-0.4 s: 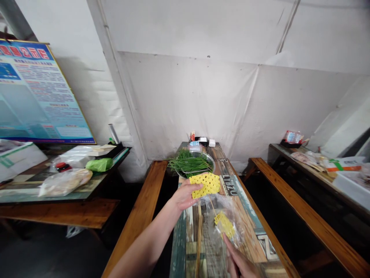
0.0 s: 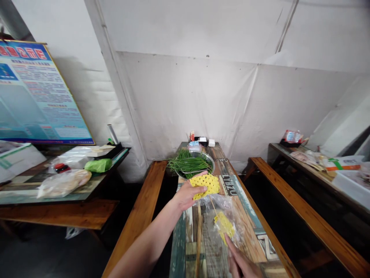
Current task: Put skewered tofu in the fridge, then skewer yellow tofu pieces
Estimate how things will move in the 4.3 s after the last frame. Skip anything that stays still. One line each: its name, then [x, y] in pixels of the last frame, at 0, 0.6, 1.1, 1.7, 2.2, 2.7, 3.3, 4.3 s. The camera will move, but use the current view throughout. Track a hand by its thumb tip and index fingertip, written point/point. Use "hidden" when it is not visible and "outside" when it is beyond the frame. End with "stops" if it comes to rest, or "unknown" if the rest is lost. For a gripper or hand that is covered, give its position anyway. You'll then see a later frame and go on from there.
yellow perforated tofu slice: [206, 185] [213, 186] [213, 187] [218, 192] [217, 192] [218, 197] [215, 196] [212, 198]
bamboo skewer: [219, 220] [223, 220] [224, 221] [226, 221] [226, 220] [227, 222] [225, 220] [221, 221]
left hand: [207, 190]/[206, 171] [216, 195]/[214, 175] [214, 188]/[216, 181] [221, 195]/[220, 189] [217, 191]/[220, 187] [215, 189]/[221, 189] [214, 190]/[216, 189] [209, 189]/[210, 189]
right hand: [233, 257]/[225, 237] [236, 256]/[228, 236] [239, 258]/[232, 237] [237, 258]/[232, 237] [239, 256]/[234, 236] [239, 257]/[234, 237] [237, 254]/[231, 235] [233, 252]/[225, 234]

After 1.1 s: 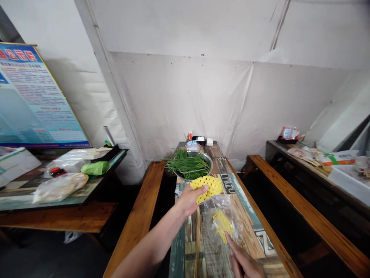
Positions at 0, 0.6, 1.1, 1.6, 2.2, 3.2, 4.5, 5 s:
yellow perforated tofu slice: [208, 187] [212, 191] [211, 192] [212, 196] [210, 196] [207, 197] [207, 199] [211, 197]
left hand: [209, 188]/[211, 180] [215, 195]/[215, 189] [211, 191]/[215, 186] [209, 189]/[215, 189] [208, 190]/[211, 188] [204, 188]/[205, 189] [203, 187]/[206, 187] [207, 187]/[210, 186]
right hand: [234, 256]/[228, 236] [232, 256]/[227, 236] [234, 254]/[229, 235] [234, 255]/[229, 235] [232, 252]/[227, 234] [228, 251]/[221, 233] [231, 247]/[224, 230] [230, 246]/[223, 230]

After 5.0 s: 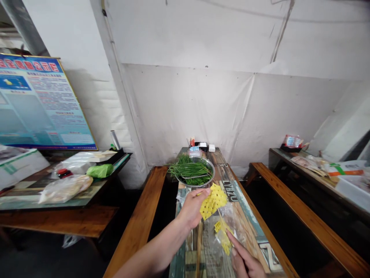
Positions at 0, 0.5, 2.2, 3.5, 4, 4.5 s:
yellow perforated tofu slice: [214, 201] [215, 201] [213, 218] hidden [190, 169] [190, 169]
bamboo skewer: [223, 220] hidden [224, 244] hidden [192, 177] [192, 177]
bunch of bamboo skewers: [199, 246] [199, 246] [199, 246] [199, 246] [201, 250] [198, 234]
left hand: [210, 191]/[213, 190] [213, 192]/[215, 192] [214, 215]/[217, 217] [165, 204]/[168, 205] [181, 226]/[181, 228] [204, 236]/[203, 241]

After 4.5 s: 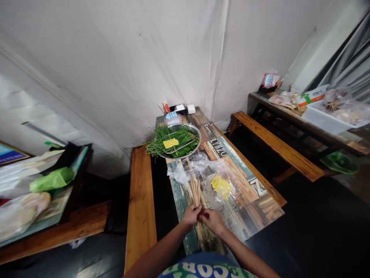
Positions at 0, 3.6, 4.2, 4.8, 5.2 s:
yellow perforated tofu slice: hidden [209, 174] [169, 178] [154, 181] [151, 184]
bamboo skewer: hidden hidden [202, 210] [180, 213] [181, 210]
left hand: [204, 205]/[203, 207] [207, 176]/[209, 170] [156, 179]/[169, 158] [142, 182]/[158, 161] [147, 188]/[154, 168]

